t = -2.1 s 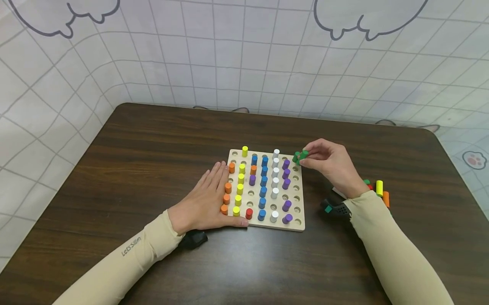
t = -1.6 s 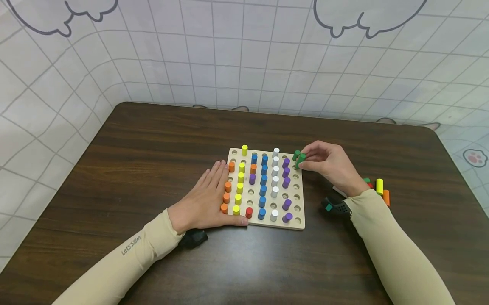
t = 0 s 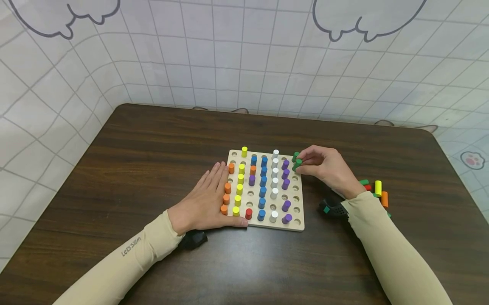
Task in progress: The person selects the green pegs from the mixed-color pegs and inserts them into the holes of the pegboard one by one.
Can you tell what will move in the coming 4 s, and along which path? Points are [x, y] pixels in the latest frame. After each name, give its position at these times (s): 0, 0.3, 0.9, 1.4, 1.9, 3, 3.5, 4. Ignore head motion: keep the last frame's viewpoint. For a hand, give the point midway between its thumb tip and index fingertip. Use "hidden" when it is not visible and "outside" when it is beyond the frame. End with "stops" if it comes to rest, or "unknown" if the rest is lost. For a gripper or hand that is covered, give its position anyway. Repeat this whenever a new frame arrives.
right hand: [294, 165] [294, 165] [303, 156] [321, 156] [336, 164] [356, 178] stops

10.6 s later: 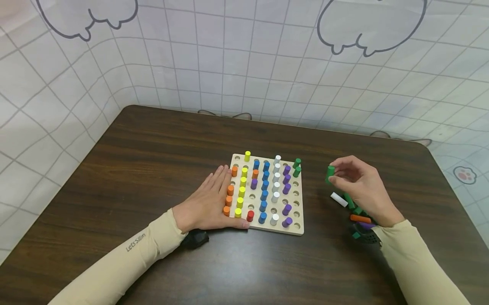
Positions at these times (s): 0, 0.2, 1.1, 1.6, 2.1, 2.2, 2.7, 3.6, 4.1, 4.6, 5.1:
green peg: [330, 174] [326, 173] [310, 172] [306, 174] [301, 176] [300, 177] [299, 179] stops
right hand: [326, 172] [322, 171] [307, 170] [303, 172] [299, 175] [298, 176] [296, 178] [297, 178] [306, 172] [324, 167] [339, 170]

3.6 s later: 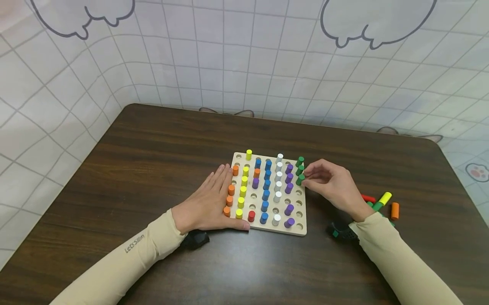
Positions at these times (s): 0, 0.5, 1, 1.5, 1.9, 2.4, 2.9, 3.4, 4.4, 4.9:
right hand: [300, 177] [309, 171] [328, 166] [343, 169] [354, 172] [361, 180] [358, 189] [352, 193] [346, 197] [344, 198]

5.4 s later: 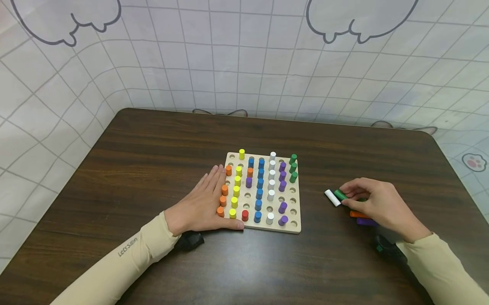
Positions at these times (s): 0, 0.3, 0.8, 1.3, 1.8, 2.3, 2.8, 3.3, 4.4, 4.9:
green peg: [341, 196] [340, 197] [343, 193] [345, 192] [345, 192] [341, 189] [331, 186] [321, 180] [304, 182] [299, 184]
white peg: [332, 197] [333, 198] [323, 203] stops
right hand: [337, 195] [336, 196] [338, 192] [340, 191] [340, 190] [335, 187] [327, 183] [317, 179] [301, 180] [297, 182]

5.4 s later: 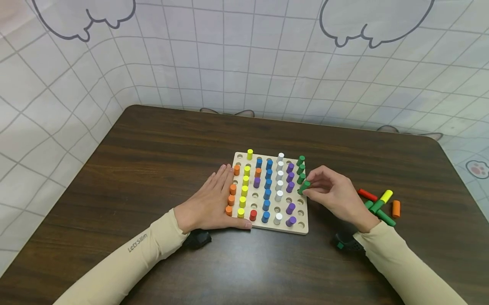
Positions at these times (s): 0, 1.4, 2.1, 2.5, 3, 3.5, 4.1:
right hand: [302, 186] [303, 186] [319, 176] [335, 172] [354, 174] [363, 182] [361, 192]

